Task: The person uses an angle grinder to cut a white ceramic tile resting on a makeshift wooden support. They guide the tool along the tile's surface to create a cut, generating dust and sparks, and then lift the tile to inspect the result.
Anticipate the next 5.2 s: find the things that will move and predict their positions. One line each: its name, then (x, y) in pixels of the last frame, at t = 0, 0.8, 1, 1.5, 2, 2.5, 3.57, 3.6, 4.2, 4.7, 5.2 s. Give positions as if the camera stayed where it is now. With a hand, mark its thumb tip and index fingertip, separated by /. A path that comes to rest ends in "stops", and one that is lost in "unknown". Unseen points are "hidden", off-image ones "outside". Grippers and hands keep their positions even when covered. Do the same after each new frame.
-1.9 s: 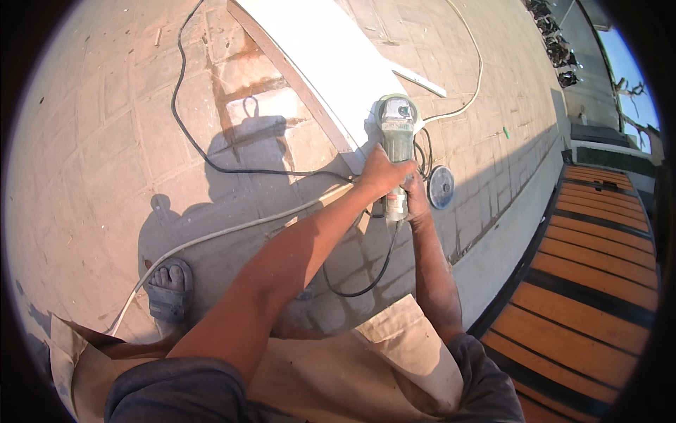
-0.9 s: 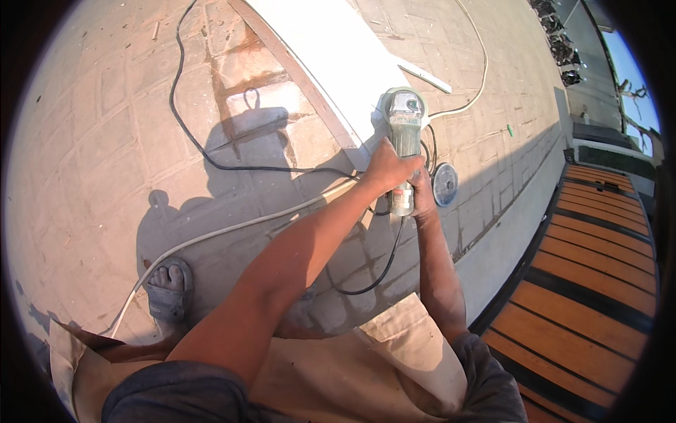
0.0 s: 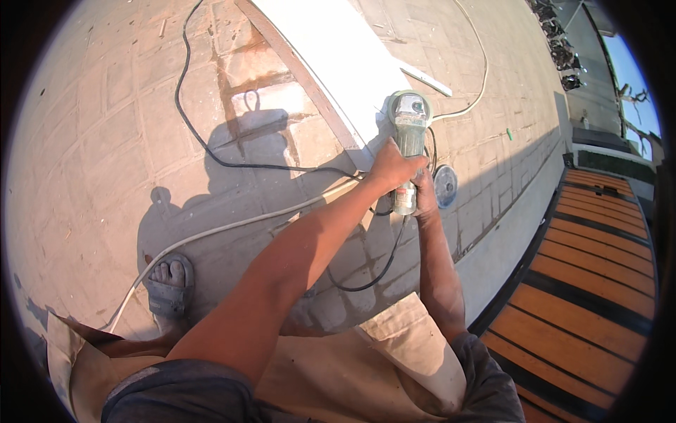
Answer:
left hand: (423, 159)/(401, 147) (420, 162)/(399, 153) (421, 161)/(400, 151) (415, 161)/(401, 153) (415, 160)/(399, 151) (415, 160)/(402, 150) (410, 157)/(400, 150) (410, 157)/(401, 151) (409, 161)/(395, 152) (408, 163)/(395, 154) (419, 163)/(397, 155)

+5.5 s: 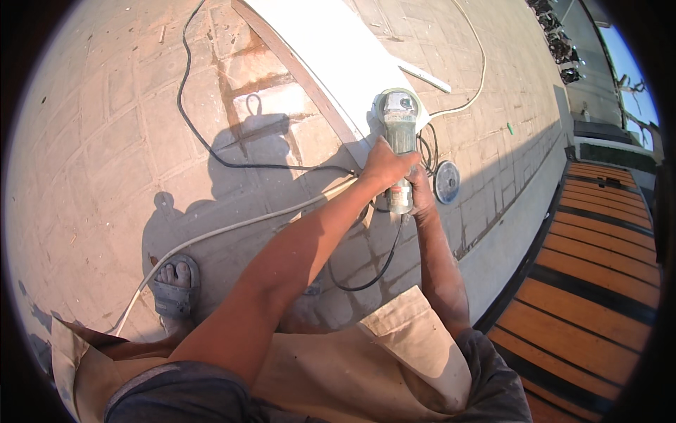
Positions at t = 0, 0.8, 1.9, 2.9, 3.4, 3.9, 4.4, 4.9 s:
left hand: (412, 155)/(395, 149) (411, 153)/(392, 147) (409, 152)/(391, 144) (411, 153)/(388, 145) (406, 152)/(388, 143) (408, 149)/(380, 142) (410, 155)/(399, 148) (410, 152)/(401, 145)

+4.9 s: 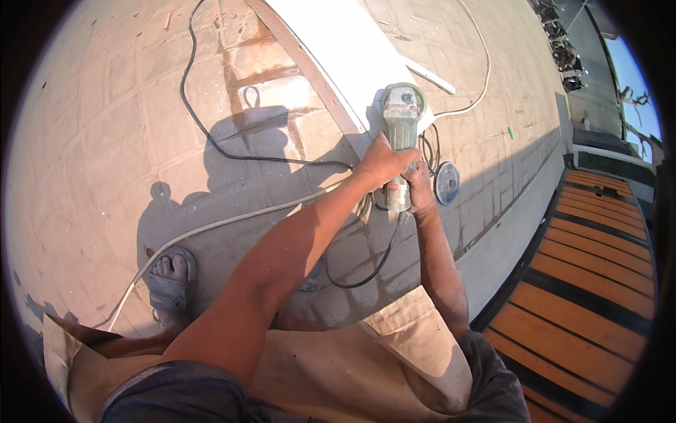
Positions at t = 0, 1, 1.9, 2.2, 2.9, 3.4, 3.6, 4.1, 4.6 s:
green corded angle grinder: (401, 143) (402, 141) (405, 142) (403, 141) (413, 145) (411, 148) (381, 134) (345, 81) (344, 82)
left hand: (415, 152)/(405, 145) (420, 151)/(408, 146) (421, 152)/(407, 145) (420, 153)/(408, 147) (429, 156)/(411, 147) (432, 158)/(416, 153) (398, 137)/(386, 144) (363, 90)/(343, 94) (349, 97)/(333, 94)
right hand: (401, 167)/(393, 158) (402, 168)/(396, 158) (406, 168)/(400, 160) (404, 165)/(399, 159) (412, 175)/(407, 164) (400, 176)/(398, 164) (357, 151)/(365, 145) (304, 84)/(322, 89) (307, 75)/(327, 86)

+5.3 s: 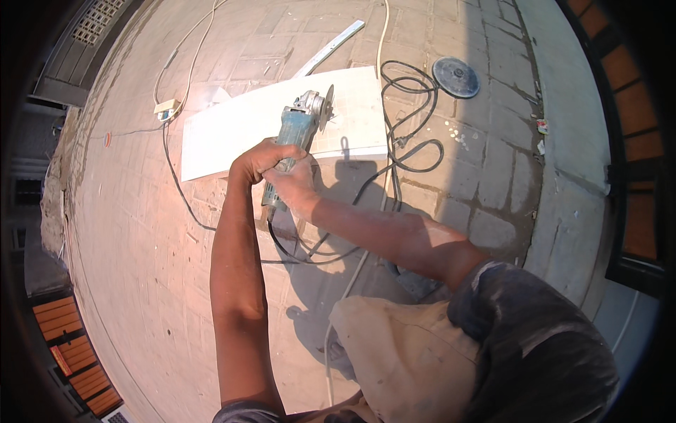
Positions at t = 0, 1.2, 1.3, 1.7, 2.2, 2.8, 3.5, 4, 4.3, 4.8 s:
green corded angle grinder: (293, 143) (298, 138) (305, 140) (327, 151) (335, 148) (344, 151) (341, 149) (345, 150) (346, 149) (321, 155)
left hand: (300, 155)/(299, 155) (308, 145)/(309, 146) (319, 145)/(321, 149) (338, 143)/(350, 151) (346, 138)/(357, 147) (353, 139)/(361, 147) (353, 140)/(362, 147) (351, 139)/(359, 143) (352, 139)/(360, 145) (337, 151)/(338, 155)
right hand: (264, 171)/(291, 155) (281, 180)/(308, 154) (301, 187)/(324, 157) (343, 187)/(342, 169) (356, 180)/(349, 167) (365, 181)/(357, 165) (366, 181)/(355, 168) (366, 182)/(360, 167) (367, 183)/(362, 167) (329, 195)/(340, 168)

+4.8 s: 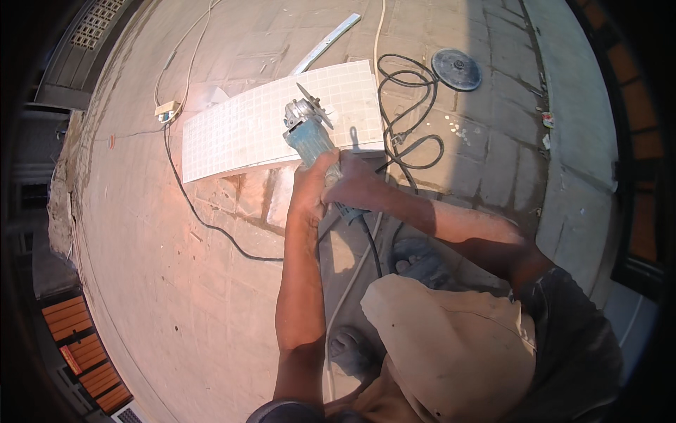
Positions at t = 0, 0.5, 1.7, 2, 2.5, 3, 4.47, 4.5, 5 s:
green corded angle grinder: (318, 154) (287, 151) (300, 138) (367, 117) (374, 110) (373, 112) (377, 84) (376, 85) (376, 94)
left hand: (333, 150)/(335, 153) (296, 160)/(300, 158) (315, 144)/(314, 146) (384, 118)/(374, 116) (384, 103)/(370, 132) (382, 106)/(375, 132) (400, 149)/(400, 148) (403, 149)/(405, 150) (410, 161)/(422, 161)
right hand: (327, 194)/(338, 166) (269, 188)/(294, 163) (296, 176)/(307, 152) (390, 152)/(376, 139) (408, 118)/(396, 123) (408, 123)/(393, 126) (386, 83)/(366, 90) (386, 84)/(366, 90) (387, 114)/(374, 115)

